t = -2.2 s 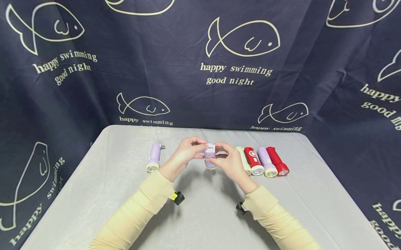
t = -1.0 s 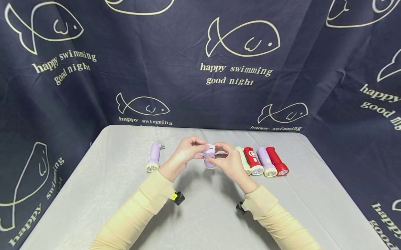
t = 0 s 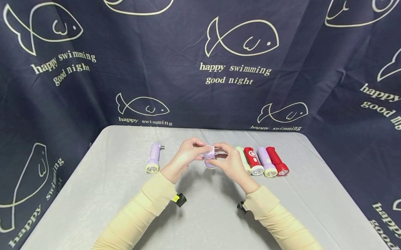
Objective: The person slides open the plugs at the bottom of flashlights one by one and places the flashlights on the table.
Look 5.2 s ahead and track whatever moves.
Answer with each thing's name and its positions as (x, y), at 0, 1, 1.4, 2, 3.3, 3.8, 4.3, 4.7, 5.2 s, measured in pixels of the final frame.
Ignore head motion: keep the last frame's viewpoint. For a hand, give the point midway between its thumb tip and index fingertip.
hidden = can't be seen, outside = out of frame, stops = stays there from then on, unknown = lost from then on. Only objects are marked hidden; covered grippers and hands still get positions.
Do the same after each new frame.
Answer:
purple flashlight with yellow rim: (209, 156) (210, 152) (211, 152) (210, 154) (204, 147) (202, 147) (198, 146) (191, 146) (184, 150)
left hand: (212, 148) (212, 141) (214, 142) (213, 143) (203, 133) (201, 133) (197, 140) (191, 143) (184, 146)
right hand: (214, 154) (214, 149) (216, 148) (215, 148) (212, 152) (210, 151) (204, 150) (197, 151) (191, 154)

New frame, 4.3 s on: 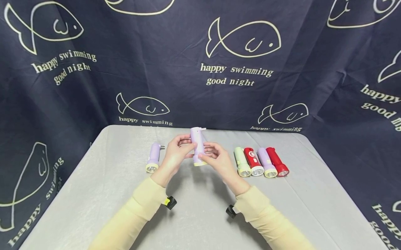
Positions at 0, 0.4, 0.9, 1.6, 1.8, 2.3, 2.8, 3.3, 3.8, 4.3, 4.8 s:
purple flashlight with yellow rim: (198, 147) (192, 146) (185, 150) (179, 149) (177, 149) (174, 151) (173, 154) (173, 156) stops
left hand: (197, 140) (191, 143) (184, 146) (178, 146) (176, 146) (173, 151) (172, 154) stops
right hand: (205, 150) (197, 151) (191, 154) (184, 153) (181, 153) (178, 154) (176, 156) (176, 159) (176, 158) (176, 160) (178, 161)

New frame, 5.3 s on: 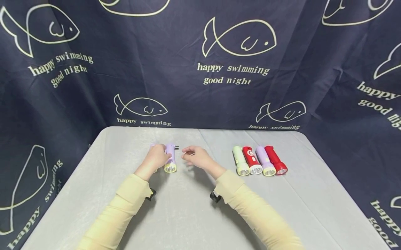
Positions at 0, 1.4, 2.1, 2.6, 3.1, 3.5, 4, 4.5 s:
left hand: (171, 152) (190, 143) (200, 148) (205, 149) (209, 151) (212, 153) stops
right hand: (185, 155) (217, 145) (233, 147) (240, 151) (242, 155) stops

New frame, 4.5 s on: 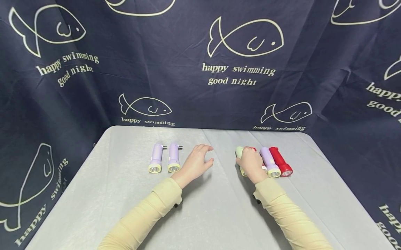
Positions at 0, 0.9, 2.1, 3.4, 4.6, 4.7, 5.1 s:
pale green flashlight: (241, 160) (237, 154) (220, 150) (217, 151) (216, 157) stops
left hand: (217, 154) (217, 153) (217, 140) (216, 139) (218, 148) stops
right hand: (247, 157) (242, 149) (224, 146) (222, 147) (222, 153) stops

